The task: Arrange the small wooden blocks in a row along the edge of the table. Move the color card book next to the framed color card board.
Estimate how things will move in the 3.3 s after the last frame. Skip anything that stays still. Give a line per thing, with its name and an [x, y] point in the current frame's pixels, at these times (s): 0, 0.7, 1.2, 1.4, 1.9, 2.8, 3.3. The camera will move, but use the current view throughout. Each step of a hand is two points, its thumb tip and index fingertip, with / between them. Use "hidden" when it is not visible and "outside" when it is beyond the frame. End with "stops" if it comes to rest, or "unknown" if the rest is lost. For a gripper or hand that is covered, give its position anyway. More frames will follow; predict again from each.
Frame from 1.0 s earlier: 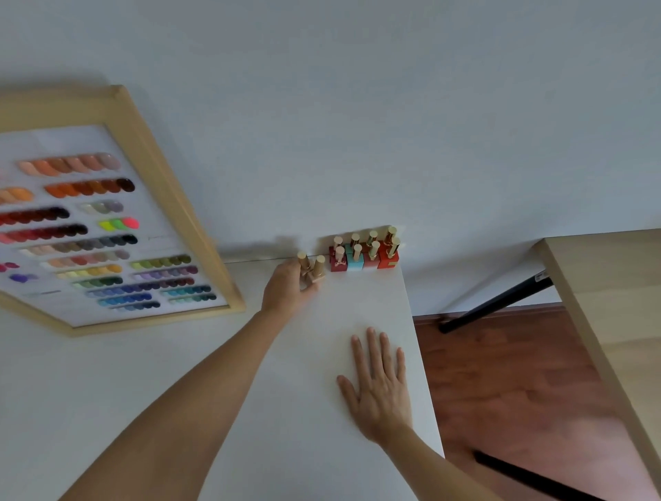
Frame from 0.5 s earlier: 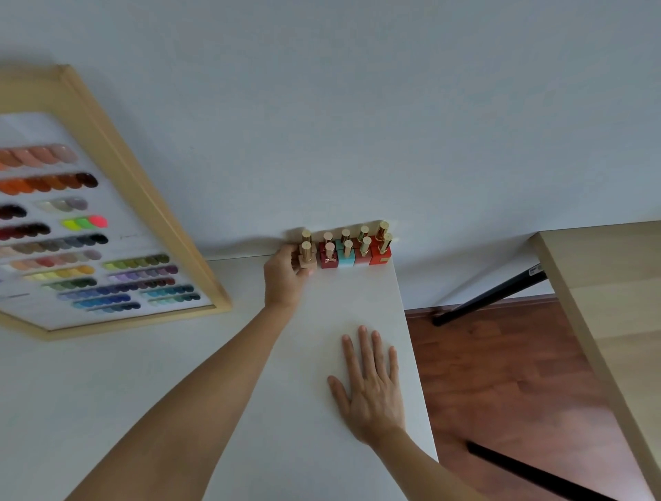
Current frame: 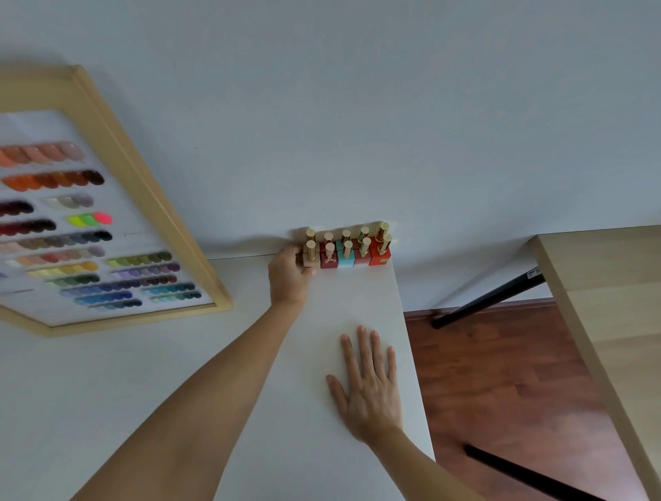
open color card book: hidden outside outside outside outside outside [20, 257]
left hand: [313, 273]/[307, 258] [271, 341]/[266, 315] outside outside outside outside outside
right hand: [334, 374]/[351, 336] [337, 371]/[345, 331] [74, 391]/[94, 342] outside outside outside outside

